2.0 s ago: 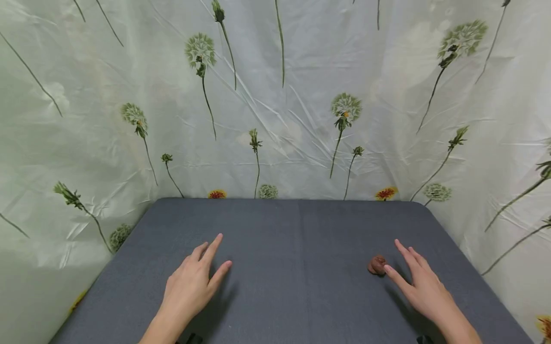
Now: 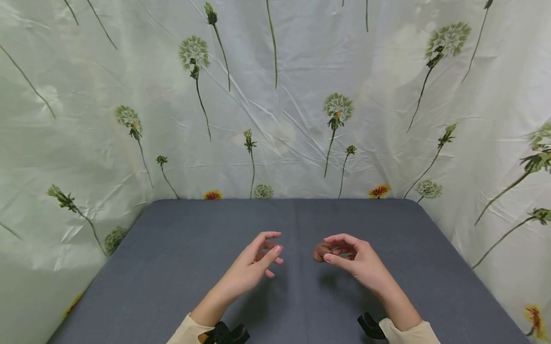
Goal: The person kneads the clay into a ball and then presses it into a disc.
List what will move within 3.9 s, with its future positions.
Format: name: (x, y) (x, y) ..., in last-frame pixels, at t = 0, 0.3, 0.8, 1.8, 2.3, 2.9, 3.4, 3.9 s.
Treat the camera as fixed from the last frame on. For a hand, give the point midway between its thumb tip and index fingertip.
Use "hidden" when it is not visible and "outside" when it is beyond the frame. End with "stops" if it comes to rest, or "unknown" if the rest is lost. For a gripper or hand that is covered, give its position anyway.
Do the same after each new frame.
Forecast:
brown clay lump: (322, 252) (296, 249) hidden hidden (279, 244) (280, 243) (288, 245) (293, 248)
left hand: (280, 242) (282, 219) (269, 206) (283, 213) (262, 205) (262, 204) (274, 214) (275, 217)
right hand: (323, 249) (297, 246) (280, 226) (297, 208) (283, 216) (289, 213) (295, 208) (299, 205)

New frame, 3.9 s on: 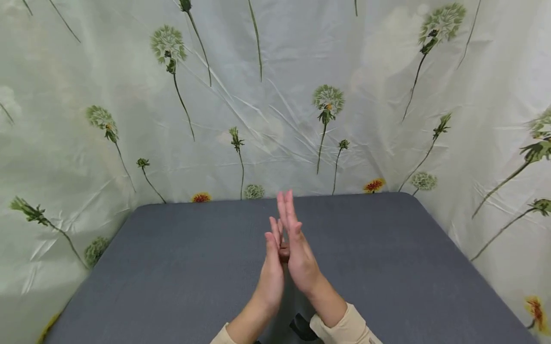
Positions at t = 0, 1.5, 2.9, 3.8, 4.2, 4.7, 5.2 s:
brown clay lump: (284, 255) (284, 250) hidden (281, 255) (263, 259) (276, 256) (270, 256)
left hand: (264, 221) (260, 217) (253, 217) (262, 218) (240, 211) (251, 218) (255, 217)
right hand: (289, 208) (288, 208) (277, 215) (287, 209) (267, 223) (285, 213) (274, 220)

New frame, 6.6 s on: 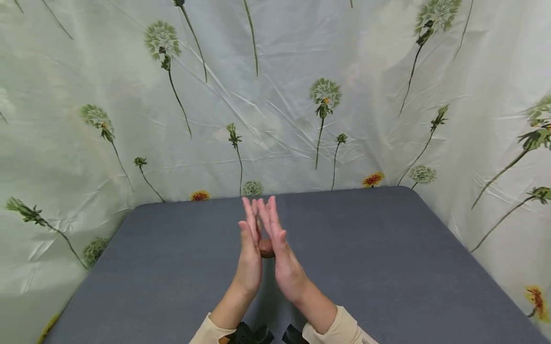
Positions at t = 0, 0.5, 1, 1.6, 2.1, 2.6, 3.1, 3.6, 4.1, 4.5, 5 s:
brown clay lump: (267, 248) (277, 247) (287, 247) (274, 245) (280, 246) (277, 247) (275, 245) (290, 242) (273, 241) (285, 242) (276, 243)
left hand: (237, 208) (250, 211) (264, 215) (249, 209) (256, 210) (254, 208) (247, 206) (265, 213) (248, 205) (264, 214) (254, 207)
right hand: (274, 212) (280, 209) (289, 206) (278, 212) (283, 208) (280, 209) (281, 209) (295, 199) (278, 209) (290, 202) (280, 209)

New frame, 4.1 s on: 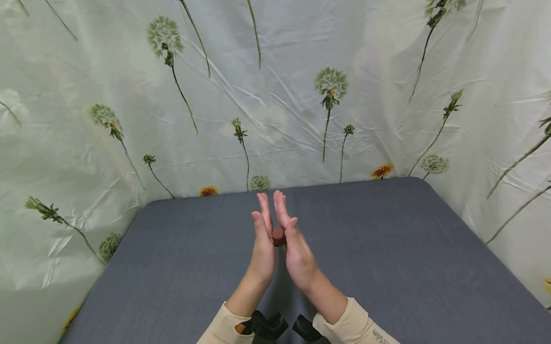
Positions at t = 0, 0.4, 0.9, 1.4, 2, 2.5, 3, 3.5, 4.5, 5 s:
brown clay lump: (279, 236) (291, 237) (282, 238) (285, 240) (285, 240) (284, 239) (288, 238) (286, 239) (282, 242) (279, 244)
left hand: (253, 201) (269, 209) (259, 202) (265, 205) (267, 208) (261, 204) (268, 206) (263, 204) (247, 199) (253, 201)
right hand: (284, 204) (295, 196) (286, 204) (289, 204) (288, 203) (286, 205) (292, 200) (288, 201) (274, 209) (285, 213)

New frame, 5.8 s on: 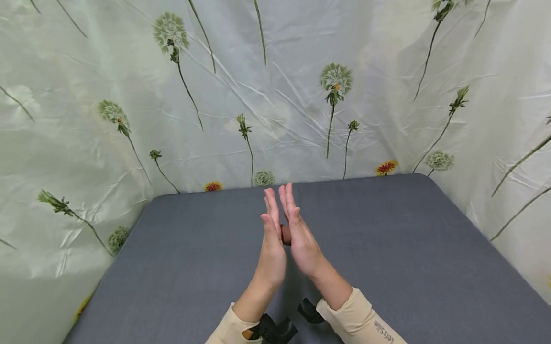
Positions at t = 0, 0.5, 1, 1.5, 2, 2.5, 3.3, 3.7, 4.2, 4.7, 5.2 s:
brown clay lump: (287, 234) (288, 236) (270, 234) (290, 231) (282, 232) (270, 232) (277, 233) (279, 229) (289, 229) stops
left hand: (262, 199) (266, 202) (247, 191) (268, 197) (254, 196) (239, 193) (252, 195) (252, 191) (265, 196) (269, 196) (266, 192)
right hand: (290, 195) (290, 193) (275, 203) (292, 190) (283, 194) (275, 201) (282, 200) (285, 196) (292, 190) (294, 189) (290, 194)

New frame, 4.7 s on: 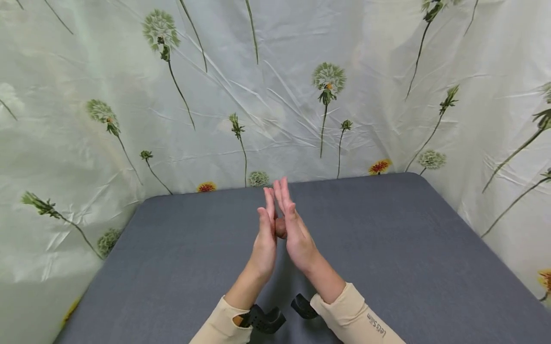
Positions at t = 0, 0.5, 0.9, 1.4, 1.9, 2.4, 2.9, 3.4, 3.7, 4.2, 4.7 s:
brown clay lump: (281, 228) (279, 226) (290, 228) (294, 230) (291, 232) (268, 235) (280, 235) (283, 236) (274, 238) (286, 236) (287, 237)
left hand: (261, 196) (258, 192) (272, 200) (274, 202) (271, 202) (243, 191) (249, 193) (256, 201) (243, 192) (260, 201) (261, 202)
right hand: (286, 189) (283, 194) (294, 189) (296, 188) (294, 190) (274, 203) (284, 196) (286, 191) (279, 207) (284, 192) (288, 191)

